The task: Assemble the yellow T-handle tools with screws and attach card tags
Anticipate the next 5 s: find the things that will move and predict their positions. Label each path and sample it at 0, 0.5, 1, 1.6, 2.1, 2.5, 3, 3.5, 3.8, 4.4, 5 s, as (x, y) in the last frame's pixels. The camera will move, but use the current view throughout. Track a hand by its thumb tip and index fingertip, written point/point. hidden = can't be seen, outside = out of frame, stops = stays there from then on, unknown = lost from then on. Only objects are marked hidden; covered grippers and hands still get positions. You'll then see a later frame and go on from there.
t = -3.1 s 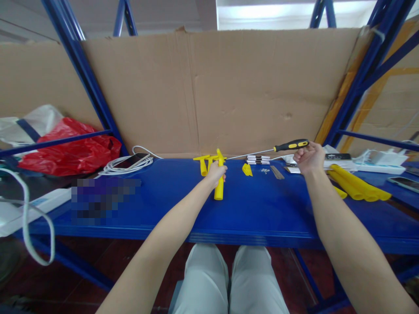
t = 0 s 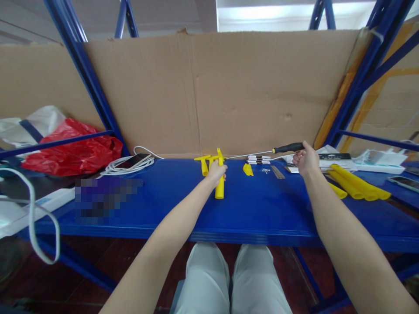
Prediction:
black and yellow screwdriver: (275, 150) (276, 151) (276, 151) (275, 149) (276, 147) (276, 151) (279, 156) (270, 160) (259, 166) (248, 180) (247, 181)
right hand: (303, 137)/(304, 148) (303, 135)/(305, 149) (305, 136)/(308, 151) (302, 135)/(303, 149) (302, 136)/(302, 146) (302, 140)/(301, 146) (303, 139)/(302, 146) (288, 147)/(287, 150) (274, 159)/(272, 158) (263, 185)/(258, 178) (256, 182)/(255, 179)

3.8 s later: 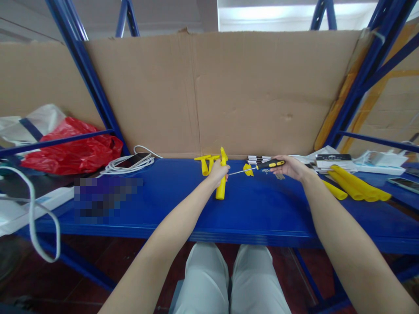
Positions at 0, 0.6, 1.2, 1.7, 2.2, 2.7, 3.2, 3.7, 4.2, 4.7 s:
black and yellow screwdriver: (259, 167) (248, 180) stops
yellow T-handle tool: (223, 176) (223, 176) (224, 170) (228, 170) (232, 171) (233, 171) (234, 171) (238, 169) (239, 168) (239, 165)
left hand: (229, 167)/(228, 162) (228, 168)/(223, 157) (227, 173)/(231, 160) (229, 174)/(234, 163) (232, 177)/(237, 167) (233, 178)/(238, 168) (233, 178)/(239, 168) (235, 178)/(242, 168) (235, 177)/(244, 167) (237, 174)/(243, 162)
right hand: (274, 159)/(272, 158) (263, 186)/(258, 178) (256, 182)/(256, 179) (270, 172)/(266, 174) (268, 172)/(265, 173) (267, 171)/(265, 173) (267, 175)/(266, 177) (250, 167)/(249, 169) (248, 168)/(248, 170) (248, 164)/(248, 161)

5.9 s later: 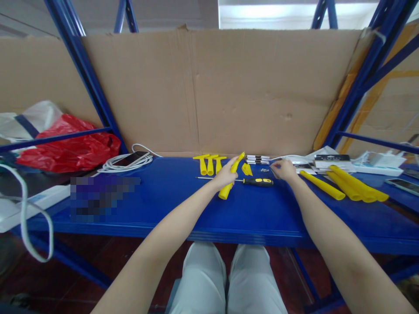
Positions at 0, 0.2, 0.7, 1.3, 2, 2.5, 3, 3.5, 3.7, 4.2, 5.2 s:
small silver screw: hidden hidden hidden hidden hidden hidden (264, 168) (251, 157) (249, 157) (250, 157) hidden
left hand: (236, 175)/(237, 156) (239, 175)/(236, 155) (239, 176)/(237, 157) (239, 176)/(236, 159) (238, 176)/(235, 159) (239, 176)/(236, 159) (239, 176)/(236, 159) (244, 177)/(244, 157) (244, 178)/(244, 158) (245, 178)/(245, 158) (239, 172)/(236, 156)

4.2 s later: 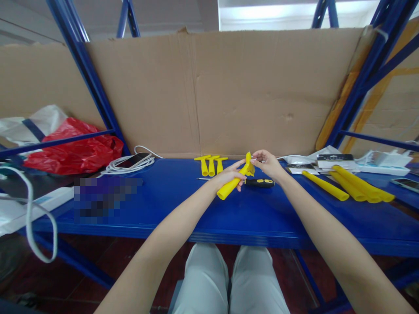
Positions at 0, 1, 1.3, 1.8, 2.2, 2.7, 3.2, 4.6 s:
black and yellow screwdriver: (248, 182) (248, 182) (247, 181) (258, 167) (278, 159) (291, 156) (289, 155) (285, 154)
yellow T-handle tool: (237, 179) (233, 176) (229, 176) stops
left hand: (246, 179)/(247, 159) (241, 173)/(237, 157) (235, 173)/(229, 160) (236, 172)/(228, 160) (236, 173)/(229, 160) (236, 172)/(229, 160) (235, 173)/(229, 161) (232, 173)/(228, 160)
right hand: (248, 160)/(253, 157) (247, 171)/(249, 167) (258, 187)/(258, 179) (269, 172)/(270, 168) (290, 146)/(294, 153) (311, 148)/(310, 150) (310, 148)/(308, 151) (314, 143)/(305, 149)

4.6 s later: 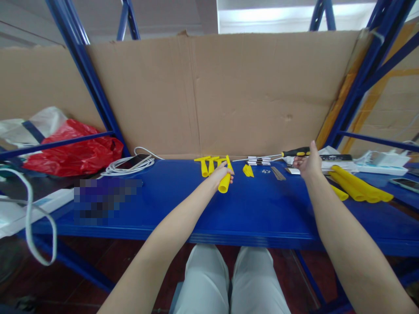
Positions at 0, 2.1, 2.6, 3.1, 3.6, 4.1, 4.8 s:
right hand: (313, 144)/(305, 150) (309, 148)/(308, 155) (307, 149)/(306, 155) (310, 144)/(309, 155) (309, 147)/(307, 153) (311, 148)/(311, 153) (314, 144)/(316, 157)

